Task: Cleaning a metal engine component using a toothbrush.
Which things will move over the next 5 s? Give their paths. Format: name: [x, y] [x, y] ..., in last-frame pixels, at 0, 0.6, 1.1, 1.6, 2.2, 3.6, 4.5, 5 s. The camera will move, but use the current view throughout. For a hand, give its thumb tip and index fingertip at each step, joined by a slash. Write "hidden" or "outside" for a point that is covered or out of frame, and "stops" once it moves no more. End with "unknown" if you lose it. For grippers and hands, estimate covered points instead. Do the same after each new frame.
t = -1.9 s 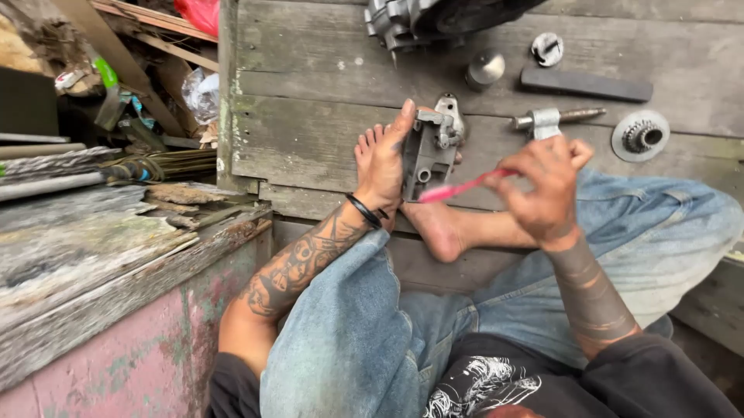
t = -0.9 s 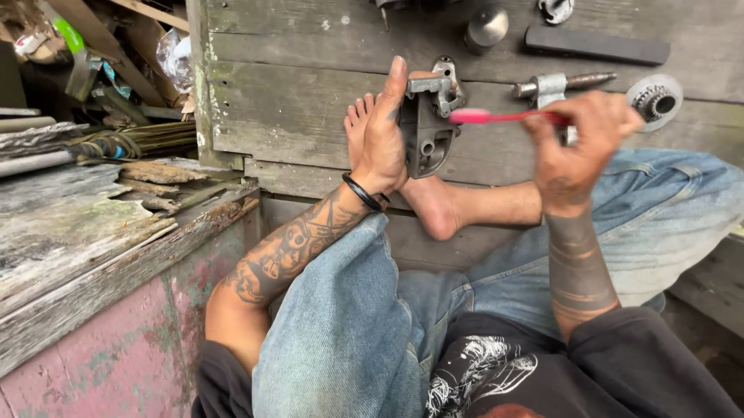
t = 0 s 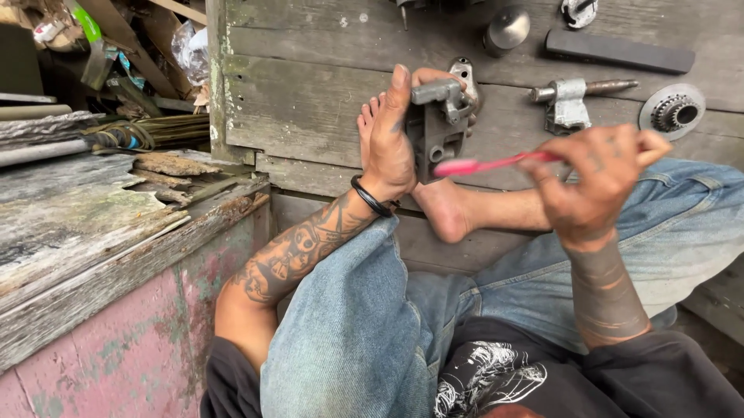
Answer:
pink toothbrush: [502, 163] [472, 172] [488, 161] [469, 165] [586, 128] [486, 174] [466, 183] [489, 176]
left hand: [399, 70]/[459, 88] [435, 107]/[454, 91] [471, 91]/[472, 87] [465, 103]/[465, 91] [409, 57]/[411, 113] [414, 82]/[455, 96] [403, 99]/[433, 85] [393, 73]/[437, 80]
right hand: [516, 156]/[538, 154] [491, 189]/[507, 213] [498, 172]/[508, 169] [486, 177]/[477, 184] [600, 139]/[600, 143] [497, 168]/[517, 165] [485, 188]/[504, 224] [509, 170]/[529, 167]

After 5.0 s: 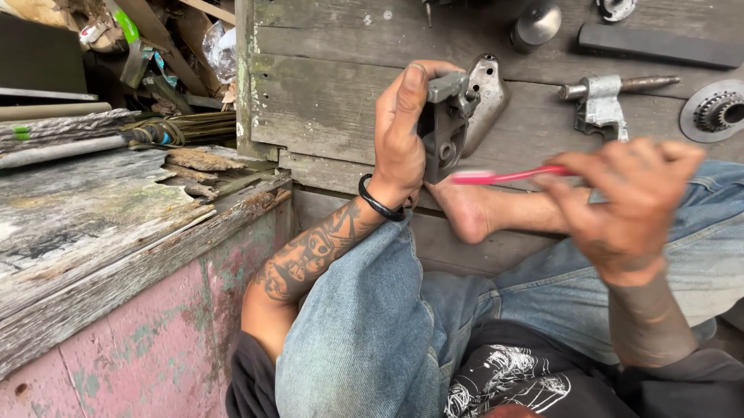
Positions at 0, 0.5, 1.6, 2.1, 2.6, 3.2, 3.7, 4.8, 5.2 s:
grey cast metal engine component: [445, 125] [452, 130] [447, 128] [444, 130] [443, 134] [401, 121] [402, 115] stops
pink toothbrush: [511, 176] [504, 172] [512, 157] [510, 166] [516, 162] [454, 186] [451, 180] [529, 143] [476, 163]
left hand: [413, 72]/[459, 78] [434, 79]/[474, 91] [428, 101]/[461, 89] [404, 73]/[459, 85] [411, 65]/[465, 93] [367, 68]/[418, 82] [367, 74]/[421, 78] [365, 82]/[415, 75] [354, 84]/[408, 77]
right hand: [534, 171]/[555, 167] [519, 163]/[539, 159] [528, 154]/[540, 162] [525, 159]/[539, 163] [531, 155]/[548, 159] [472, 203]/[464, 203] [472, 193]/[466, 190] [538, 154]/[538, 152] [497, 175]/[493, 174]

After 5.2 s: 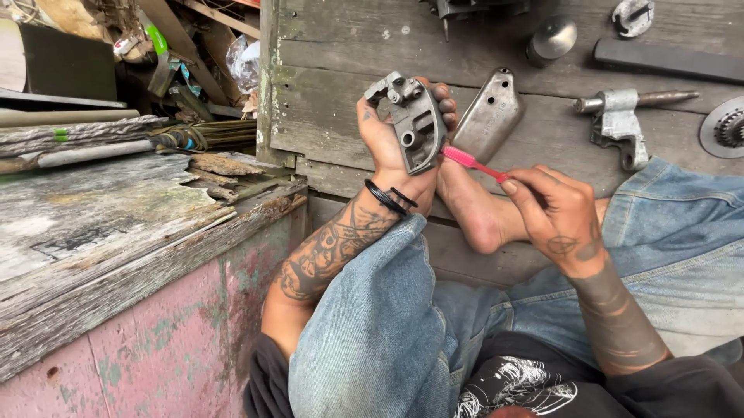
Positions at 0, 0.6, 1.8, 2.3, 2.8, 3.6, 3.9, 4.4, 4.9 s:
grey cast metal engine component: [413, 121] [420, 122] [393, 112] [368, 118] [424, 119] [433, 128] [442, 123] [419, 103] [411, 108]
pink toothbrush: [488, 171] [488, 166] [451, 153] [516, 131] [524, 155] [525, 108] [518, 128] [506, 148] [491, 139]
left hand: [371, 92]/[423, 86] [364, 118]/[401, 98] [324, 112]/[372, 87] [297, 100]/[354, 89] [368, 58]/[420, 81] [385, 62]/[431, 90] [392, 55]/[435, 91] [362, 62]/[397, 68] [356, 73]/[394, 71]
right hand: [509, 182]/[506, 181] [515, 196]/[509, 180] [475, 189]/[465, 170] [536, 159]/[528, 140] [565, 151]/[572, 147] [547, 109]/[558, 101] [546, 113]/[553, 116] [526, 146]/[528, 151] [517, 141]/[517, 143]

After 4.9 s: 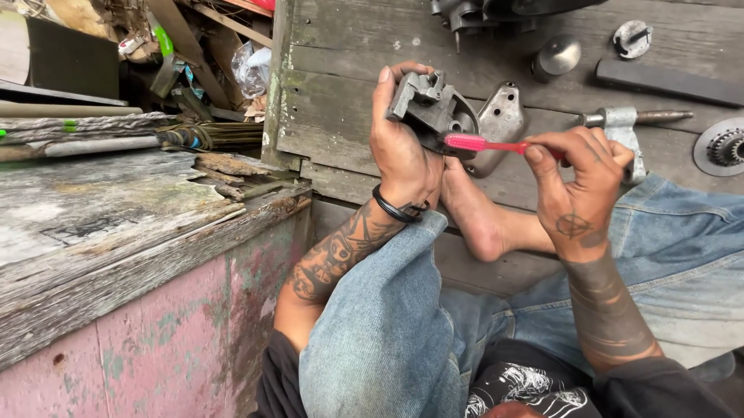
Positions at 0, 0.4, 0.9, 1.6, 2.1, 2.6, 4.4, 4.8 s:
grey cast metal engine component: [432, 113] [430, 111] [429, 110] [446, 132] [463, 147] [452, 136] [486, 145] [511, 153]
pink toothbrush: [507, 146] [509, 144] [512, 147] [519, 155] [557, 165] [483, 186] [570, 163] [550, 171]
left hand: [382, 76]/[419, 76] [380, 74]/[411, 74] [384, 76]/[407, 79] [414, 72]/[442, 92] [427, 73]/[463, 100] [422, 73]/[444, 93] [488, 103]/[496, 126] [538, 94]/[528, 140]
right hand: [533, 148]/[531, 151] [534, 145]/[532, 150] [535, 147]/[534, 153] [543, 155]/[538, 166] [575, 147]/[556, 118] [493, 157]/[471, 131] [583, 171]/[582, 168] [573, 174]/[566, 172]

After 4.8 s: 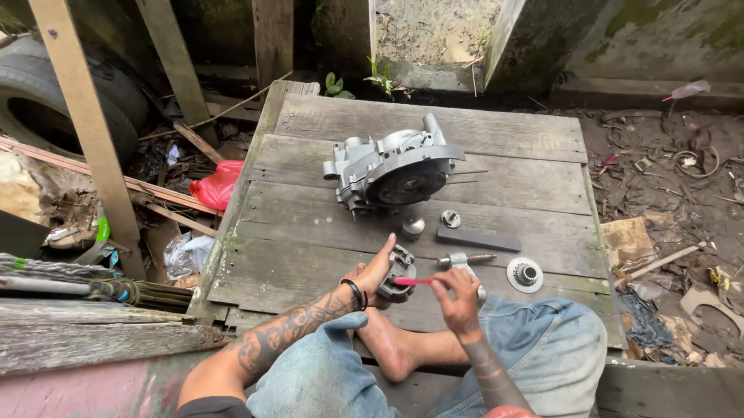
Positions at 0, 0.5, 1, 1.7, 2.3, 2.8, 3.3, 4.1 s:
grey cast metal engine component: [398, 274] [401, 271] [399, 268] [394, 256] [402, 256] [399, 257] [410, 261] [401, 261]
pink toothbrush: [421, 281] [424, 285] [442, 265] [428, 262] [447, 254] [444, 253] [438, 268] [451, 267]
left hand: [404, 235]/[408, 268] [413, 242]/[412, 258] [401, 229]/[412, 248] [385, 219]/[415, 238] [394, 223]/[420, 252] [393, 244]/[413, 225] [419, 273]/[423, 236] [403, 271]/[414, 235]
right hand: [433, 281]/[431, 282] [436, 280]/[436, 285] [445, 265]/[450, 269] [436, 254]/[443, 254] [453, 255]/[458, 258] [453, 253]/[454, 257] [446, 263]/[453, 259] [456, 265]/[466, 261]

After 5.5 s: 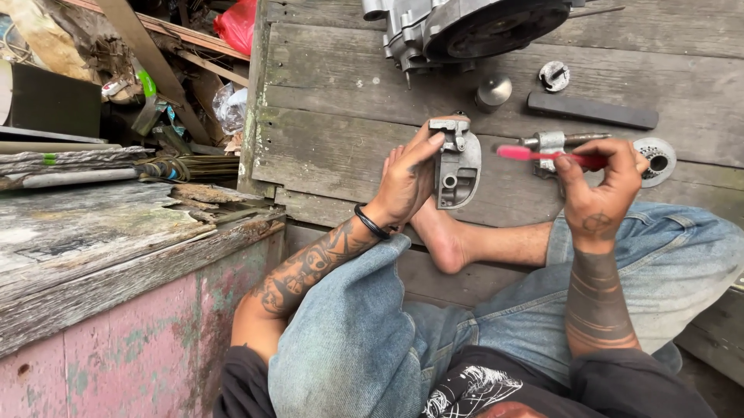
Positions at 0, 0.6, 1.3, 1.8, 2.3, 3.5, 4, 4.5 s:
grey cast metal engine component: [457, 163] [467, 160] [465, 164] [470, 195] stops
pink toothbrush: [544, 156] [544, 159] [541, 167] [554, 177] [571, 166] [577, 176] [576, 173] [566, 184]
left hand: [438, 136]/[463, 120] [452, 162]/[469, 126] [471, 171]/[474, 129] [481, 232]/[487, 138] [476, 234]/[485, 147] [473, 228]/[481, 155] [474, 229]/[482, 157] [478, 233]/[482, 159]
right hand: [553, 155]/[572, 156] [554, 154]/[568, 152] [557, 159]/[565, 157] [557, 171]/[560, 165] [577, 166]/[585, 158] [575, 174]/[599, 163] [579, 174]/[605, 163] [574, 183]/[596, 169]

